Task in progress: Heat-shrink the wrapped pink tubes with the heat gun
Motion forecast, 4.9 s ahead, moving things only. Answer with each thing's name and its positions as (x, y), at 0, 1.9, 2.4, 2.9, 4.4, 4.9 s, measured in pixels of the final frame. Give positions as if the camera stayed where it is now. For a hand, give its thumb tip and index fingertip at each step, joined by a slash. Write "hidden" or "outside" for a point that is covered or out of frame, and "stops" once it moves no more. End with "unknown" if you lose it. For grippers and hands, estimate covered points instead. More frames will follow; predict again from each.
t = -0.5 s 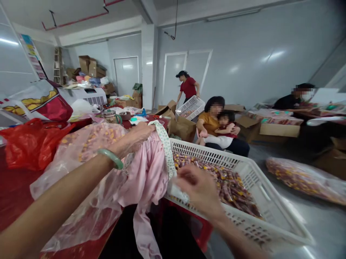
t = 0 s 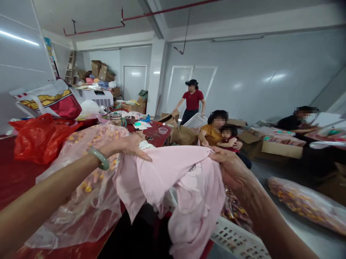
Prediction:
pink garment: (176, 180) (179, 185) outside outside outside (164, 257)
white patterned garment: (145, 145) (150, 231) (150, 231) (167, 198) (131, 184) (115, 185)
left hand: (146, 158)/(145, 150) (121, 149)/(124, 148) outside outside unknown
right hand: (207, 156)/(205, 151) (226, 150)/(228, 145) unknown

